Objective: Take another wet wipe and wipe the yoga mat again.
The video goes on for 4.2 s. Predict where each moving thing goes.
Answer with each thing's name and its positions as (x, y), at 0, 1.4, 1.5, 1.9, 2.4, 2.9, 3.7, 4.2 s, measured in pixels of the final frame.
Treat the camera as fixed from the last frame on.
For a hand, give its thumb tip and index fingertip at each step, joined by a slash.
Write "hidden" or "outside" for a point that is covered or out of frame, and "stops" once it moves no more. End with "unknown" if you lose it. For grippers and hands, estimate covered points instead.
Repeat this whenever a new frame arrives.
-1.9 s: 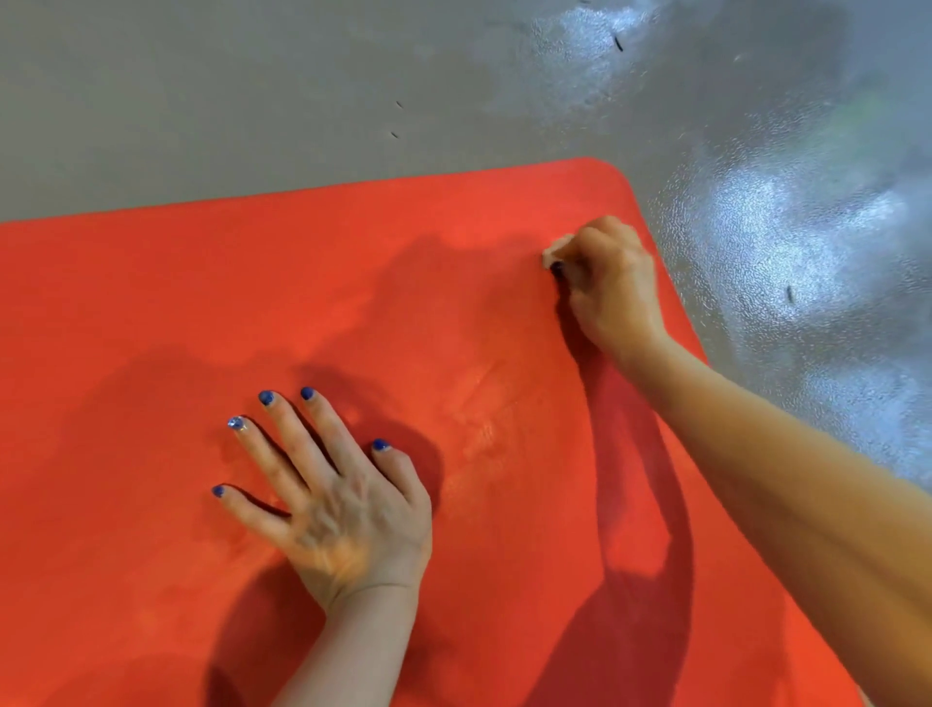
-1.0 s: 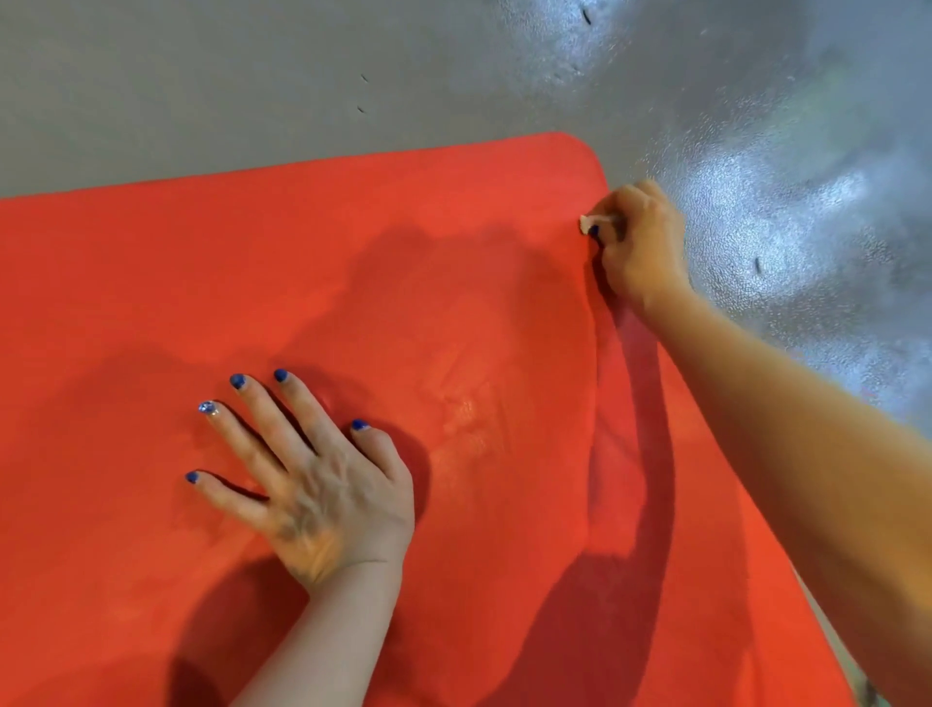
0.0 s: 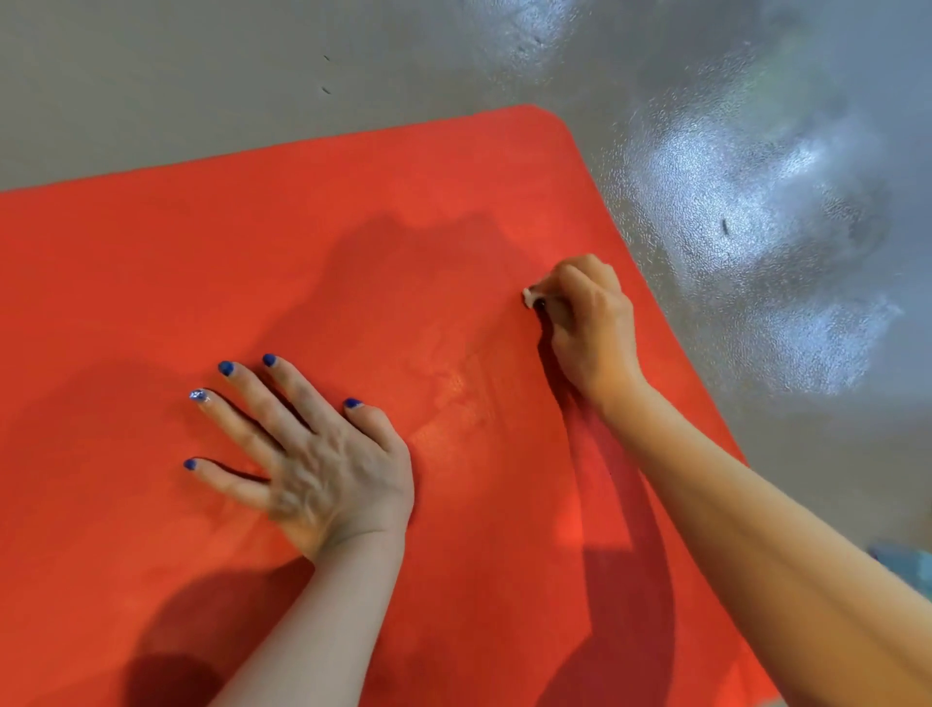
crumpled white wet wipe: (533, 296) (572, 381) (564, 333) (572, 439) (577, 435) (570, 390) (643, 360) (619, 432)
left hand: (342, 413)/(265, 371) (442, 467)/(417, 396) (443, 467)/(418, 394) (445, 466)/(421, 395) (473, 558)/(457, 477) (470, 557)/(454, 474) stops
right hand: (559, 309)/(539, 306) (583, 385)/(569, 387) (579, 344)/(564, 343) (585, 444)/(569, 447) (584, 444)/(582, 443) (588, 402)/(574, 403) (657, 372)/(644, 366) (632, 438)/(618, 443)

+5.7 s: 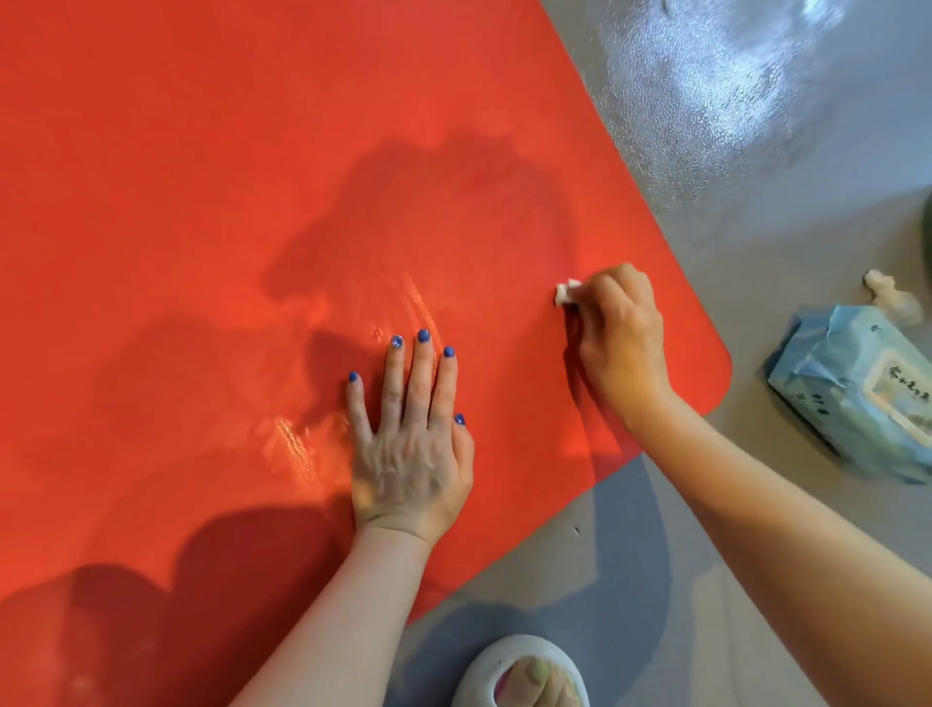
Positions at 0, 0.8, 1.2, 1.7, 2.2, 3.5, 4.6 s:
crumpled white wet wipe: (568, 293) (561, 183) (627, 234) (511, 371) (605, 312) (651, 401) (658, 298)
left hand: (450, 416)/(439, 347) (449, 416)/(436, 345) (449, 417)/(437, 346) (448, 416)/(438, 347) (451, 413)/(438, 345) (482, 419)/(456, 349) (480, 420)/(456, 351)
right hand: (582, 291)/(580, 307) (578, 186)/(569, 186) (638, 247)/(622, 250) (525, 368)/(514, 380) (624, 317)/(610, 321) (659, 400)/(652, 402) (667, 298)/(661, 307)

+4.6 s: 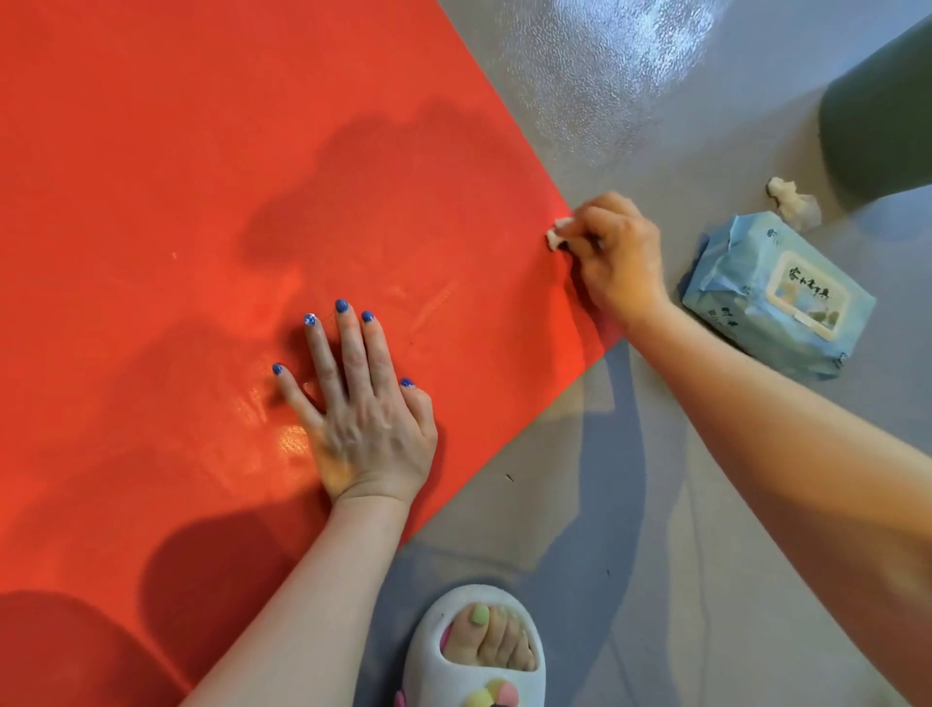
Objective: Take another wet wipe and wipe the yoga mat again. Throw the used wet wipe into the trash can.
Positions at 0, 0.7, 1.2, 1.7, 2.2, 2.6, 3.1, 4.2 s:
crumpled white wet wipe: (559, 235) (576, 340) hidden hidden hidden hidden outside outside
crumpled off-white wet wipe: (794, 204) (794, 204) (794, 204) (794, 204) (794, 204) (794, 204) (792, 220) outside
left hand: (394, 386)/(356, 319) (279, 494)/(267, 396) unknown
right hand: (567, 233)/(564, 243) (618, 332)/(583, 342) unknown

